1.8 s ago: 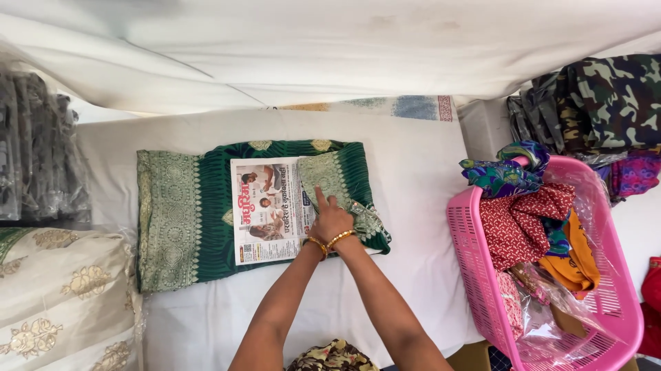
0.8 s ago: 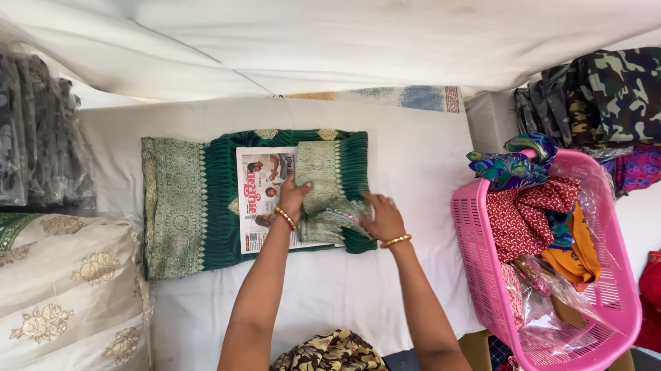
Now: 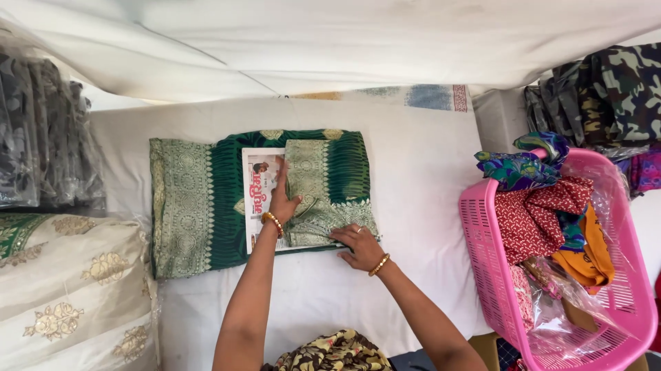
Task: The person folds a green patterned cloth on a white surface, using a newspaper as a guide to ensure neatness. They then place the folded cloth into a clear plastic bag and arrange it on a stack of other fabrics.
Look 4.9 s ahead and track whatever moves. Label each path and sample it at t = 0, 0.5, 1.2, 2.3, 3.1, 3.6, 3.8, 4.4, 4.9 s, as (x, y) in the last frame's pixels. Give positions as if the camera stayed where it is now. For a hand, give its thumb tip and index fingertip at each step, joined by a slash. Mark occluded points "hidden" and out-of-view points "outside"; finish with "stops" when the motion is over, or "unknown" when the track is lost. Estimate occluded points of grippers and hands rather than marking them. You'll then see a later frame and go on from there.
green saree with gold border: (264, 200) (265, 193) (267, 192) (270, 191) (285, 178) (278, 190) (279, 189) (276, 187) (292, 187)
left hand: (302, 196)/(286, 162) (294, 177)/(290, 160) (291, 211)/(272, 180) (290, 165)/(283, 150) (202, 197)/(166, 186) (201, 206)/(189, 192) (201, 205)/(195, 189) (202, 217)/(188, 196) (234, 209)/(223, 179)
right hand: (341, 257)/(330, 237) (360, 172)/(377, 158) (363, 212)/(376, 194) (366, 192)/(378, 177) (329, 181)/(338, 156) (299, 241)/(297, 210) (325, 246)/(327, 206) (343, 247)/(334, 240) (317, 232)/(316, 217)

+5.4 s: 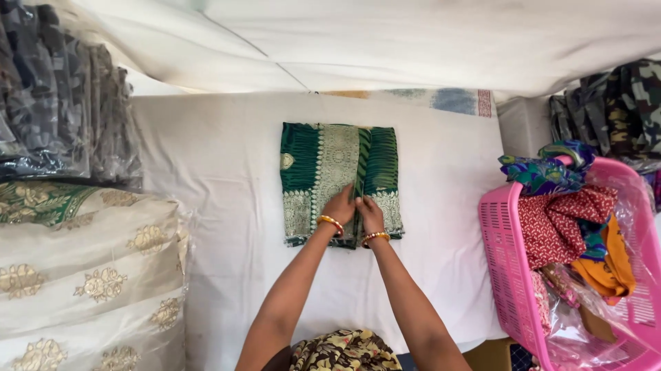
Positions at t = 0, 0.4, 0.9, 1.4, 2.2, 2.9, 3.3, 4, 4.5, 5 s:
green saree with gold border: (340, 183) (337, 187) (335, 181) (341, 183) (351, 190) (338, 204) (338, 204) (338, 204) (341, 197) (343, 196)
left hand: (354, 201)/(347, 181) (373, 178)/(361, 138) (369, 145)/(363, 118) (304, 206)/(277, 189) (310, 219)/(307, 217) (323, 201)/(314, 178) (322, 199)/(312, 175) (322, 169)/(309, 145) (306, 242)/(284, 236) (324, 251)/(308, 249)
right hand: (360, 198)/(358, 193) (349, 210)/(355, 199) (367, 217)/(375, 208) (373, 223)/(398, 199) (387, 228)/(397, 212) (349, 203)/(356, 178) (350, 202)/(356, 176) (347, 176)/(355, 150) (376, 161)/(401, 141) (372, 160)/(373, 154)

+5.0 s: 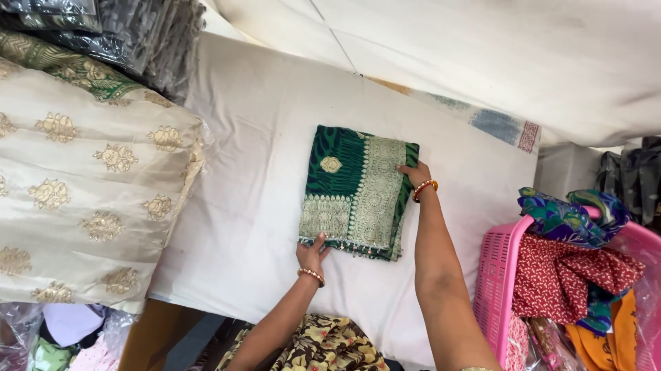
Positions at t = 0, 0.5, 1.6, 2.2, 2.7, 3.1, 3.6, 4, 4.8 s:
green saree with gold border: (358, 192) (372, 204) (68, 182) (23, 176) stops
left hand: (323, 235)/(310, 230) (330, 231)/(316, 219) (24, 228)/(8, 217) (15, 263)/outside (137, 354)/(126, 355) (99, 347)/(95, 346) outside outside outside
right hand: (397, 166)/(401, 162) (409, 180)/(418, 174) (166, 140)/(173, 133) (209, 158)/(216, 143) (287, 229)/(283, 204) (289, 234)/(282, 211) (290, 237)/(290, 219) (297, 231)/(298, 215) (302, 227)/(307, 217)

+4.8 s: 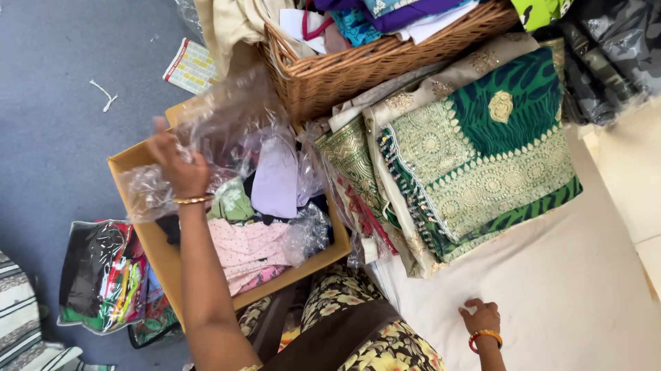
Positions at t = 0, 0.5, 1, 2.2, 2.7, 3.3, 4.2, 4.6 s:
empty clear plastic bag: (201, 146) (139, 195) (236, 196) (235, 208) (271, 210) (278, 205) (264, 213) (264, 213)
left hand: (188, 152)/(165, 128) (193, 201)/(181, 193) (289, 254)/(299, 247) (279, 232)/(278, 200) (324, 245)/(313, 227) (274, 187)/(253, 153) (494, 288)/(474, 282) outside
right hand: (460, 309)/(468, 304) (462, 296)/(467, 293) (461, 306)/(463, 301) (460, 307)/(462, 303) (461, 311)/(462, 304) (457, 308)/(457, 302) (431, 306)/(432, 299) (437, 337)/(436, 329)

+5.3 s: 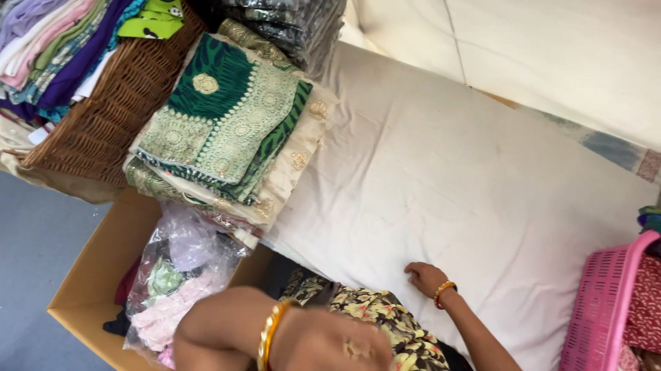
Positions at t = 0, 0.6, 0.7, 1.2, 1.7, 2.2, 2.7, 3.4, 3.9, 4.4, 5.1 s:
green saree with gold border: (220, 122) (220, 122) (220, 122) (220, 122) (220, 122) (220, 122) (220, 122) (220, 122) (220, 122) (220, 122) (223, 93)
stack of cream and gold folded sarees: (227, 136) (227, 136) (227, 136) (227, 136) (227, 136) (227, 136) (227, 136) (227, 136) (227, 136) (232, 115) (229, 107)
left hand: (373, 317)/(366, 310) (336, 292)/(326, 289) (332, 290)/(324, 288) (336, 277)/(326, 276) (322, 267)/(314, 269) (246, 242)/(249, 237) (194, 209)/(206, 205) (162, 179)/(154, 186) (171, 195)/(182, 195) (148, 174)/(166, 173) (163, 143)/(135, 139)
right hand: (411, 278)/(408, 272) (410, 282)/(409, 275) (413, 283)/(411, 276) (441, 304)/(440, 296) (421, 281)/(419, 274) (349, 191)/(344, 187) (325, 102)/(332, 101) (326, 93)/(352, 81) (322, 84)/(320, 59) (335, 74)/(329, 80) (331, 76)/(331, 70)

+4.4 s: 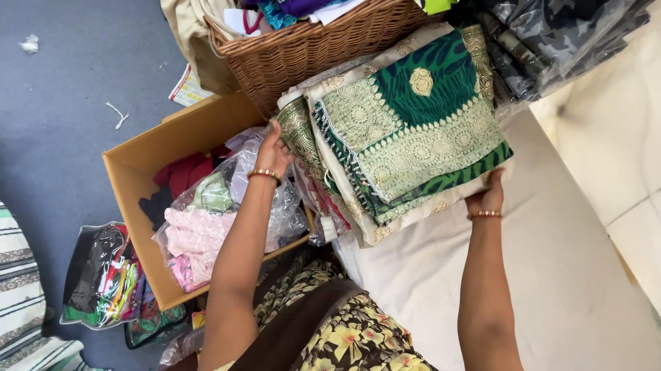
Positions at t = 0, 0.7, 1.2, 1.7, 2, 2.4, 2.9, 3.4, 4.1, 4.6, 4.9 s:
green saree with gold border: (411, 126) (422, 130) (510, 246) (522, 331) (540, 340) stops
stack of cream and gold folded sarees: (397, 138) (410, 140) (494, 245) (511, 328) (525, 329) stops
pink fabric in clear plastic bag: hidden hidden (358, 142) (358, 142) (358, 142) (369, 141) (379, 150) (360, 168) (357, 162) (360, 164) (366, 155)
left hand: (276, 121)/(281, 121) (317, 112)/(299, 91) (406, 217)/(393, 190) (441, 283)/(433, 258) (380, 247)/(389, 216) (348, 193)/(352, 186) (346, 204)/(320, 186) (299, 182)/(295, 168) (289, 154)/(286, 156) (296, 226)/(303, 210) (293, 203)/(297, 185)
right hand: (503, 169)/(485, 162) (492, 162)/(495, 154) (585, 261)/(588, 252) outside outside (430, 237)/(440, 222) (435, 181)/(437, 182) (405, 216)/(412, 214) (494, 174)/(497, 189) (443, 232)/(451, 201) (491, 201)/(485, 203)

